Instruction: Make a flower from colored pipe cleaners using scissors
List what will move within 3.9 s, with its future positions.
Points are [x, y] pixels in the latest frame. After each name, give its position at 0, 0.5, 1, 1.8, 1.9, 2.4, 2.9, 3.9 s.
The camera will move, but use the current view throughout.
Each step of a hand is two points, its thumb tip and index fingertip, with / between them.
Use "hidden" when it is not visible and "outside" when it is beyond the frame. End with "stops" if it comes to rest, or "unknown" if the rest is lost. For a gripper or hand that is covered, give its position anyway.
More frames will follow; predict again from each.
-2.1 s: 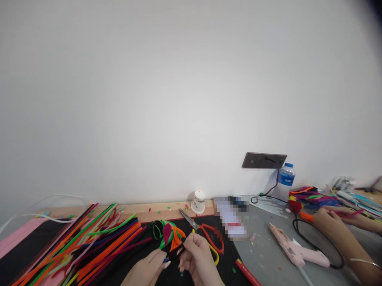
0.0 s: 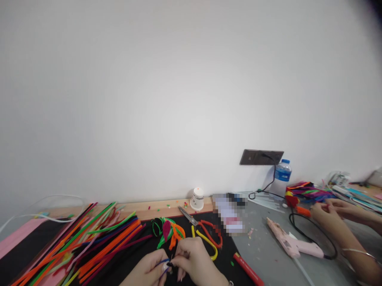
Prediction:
blue and purple pipe cleaner bundle: [165, 267] [160, 274] [163, 276] [162, 266] [162, 267] [160, 269] [163, 264] [169, 269]
black pipe cleaner: [171, 263] [176, 254] [171, 261] [172, 253] [173, 254] [177, 259] [177, 258] [175, 251]
left hand: [172, 257]/[168, 270] [172, 258]/[168, 273] [174, 261]/[170, 276] [170, 254]/[168, 269] [170, 255]/[168, 271] [168, 252]/[167, 270] [167, 252]/[165, 268] [173, 259]/[167, 277]
right hand: [169, 260]/[176, 266] [171, 262]/[169, 263] [176, 262]/[178, 268] [180, 251]/[175, 244] [176, 255]/[171, 252] [172, 256]/[168, 256] [173, 256]/[171, 256] [172, 255]/[176, 261]

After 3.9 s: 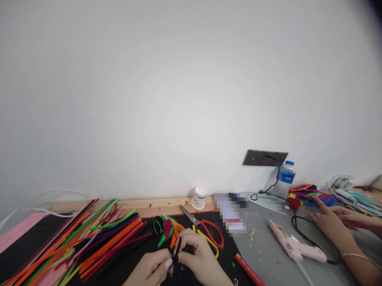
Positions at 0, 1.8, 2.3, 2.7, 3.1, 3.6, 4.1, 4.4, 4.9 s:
blue and purple pipe cleaner bundle: [170, 268] [168, 253] [163, 265] [165, 269] [169, 263] [167, 258] [167, 266] [166, 267] [170, 265]
black pipe cleaner: [177, 250] [173, 254] [180, 261] [181, 264] [179, 246] [173, 232] [168, 236] [164, 241] [162, 246]
left hand: [175, 258]/[168, 276] [171, 247]/[170, 268] [168, 253]/[165, 270] [172, 259]/[169, 277] [173, 261]/[166, 280] [168, 245]/[167, 258] [169, 251]/[172, 242] [170, 247]/[171, 254] [169, 250]/[172, 247]
right hand: [174, 254]/[178, 260] [172, 253]/[176, 267] [172, 262]/[169, 252] [170, 266]/[174, 264] [175, 261]/[180, 263] [188, 232]/[180, 244] [168, 258]/[176, 256] [169, 258]/[175, 259] [174, 249]/[180, 255]

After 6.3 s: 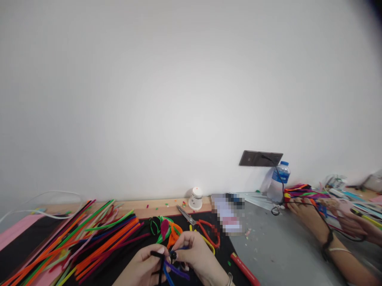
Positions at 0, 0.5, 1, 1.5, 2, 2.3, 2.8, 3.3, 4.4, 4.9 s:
blue and purple pipe cleaner bundle: [170, 269] [170, 259] [165, 255] [162, 252] [167, 252] [165, 252] [158, 244] [160, 244] [166, 250] [166, 252]
black pipe cleaner: [161, 261] [167, 256] [171, 249] [170, 250] [174, 248] [173, 248] [165, 242] [171, 232] [172, 237] [172, 238]
left hand: [167, 249]/[167, 256] [171, 259]/[169, 258] [165, 248]/[155, 262] [165, 245]/[157, 260] [169, 251]/[156, 264] [166, 249]/[153, 264] [160, 239]/[150, 256] [163, 242]/[154, 257] [168, 248]/[166, 255] [170, 251]/[169, 257]
right hand: [171, 255]/[176, 251] [172, 254]/[176, 252] [174, 246]/[179, 250] [176, 238]/[178, 260] [181, 231]/[182, 256] [182, 234]/[184, 247] [173, 252]/[177, 252] [182, 240]/[181, 251] [172, 243]/[174, 243] [172, 242]/[178, 247]

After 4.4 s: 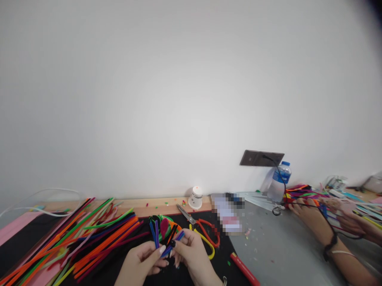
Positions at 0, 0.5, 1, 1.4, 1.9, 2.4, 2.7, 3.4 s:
black pipe cleaner: [171, 236] [172, 236] [173, 244] [177, 251] [175, 244] [174, 244] [174, 242] [173, 241]
left hand: [167, 247]/[165, 254] [170, 250]/[169, 256] [164, 250]/[162, 264] [164, 257]/[164, 269] [165, 252]/[161, 270] [166, 251]/[164, 267] [166, 250]/[165, 263] [169, 251]/[170, 258]
right hand: [171, 242]/[174, 242] [172, 241]/[178, 246] [176, 245]/[175, 248] [177, 251]/[174, 247] [176, 251]/[175, 253] [179, 244]/[178, 253] [180, 239]/[182, 248] [170, 245]/[174, 250]

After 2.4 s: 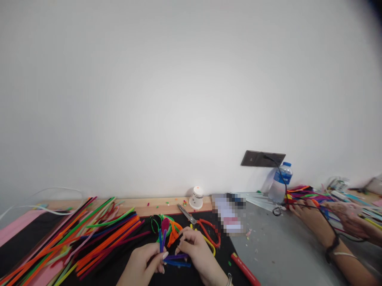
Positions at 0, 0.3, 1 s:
left hand: [167, 251]/[165, 267] [167, 250]/[166, 263] [170, 251]/[171, 258]
right hand: [179, 245]/[179, 253] [181, 240]/[183, 248] [171, 245]/[175, 251]

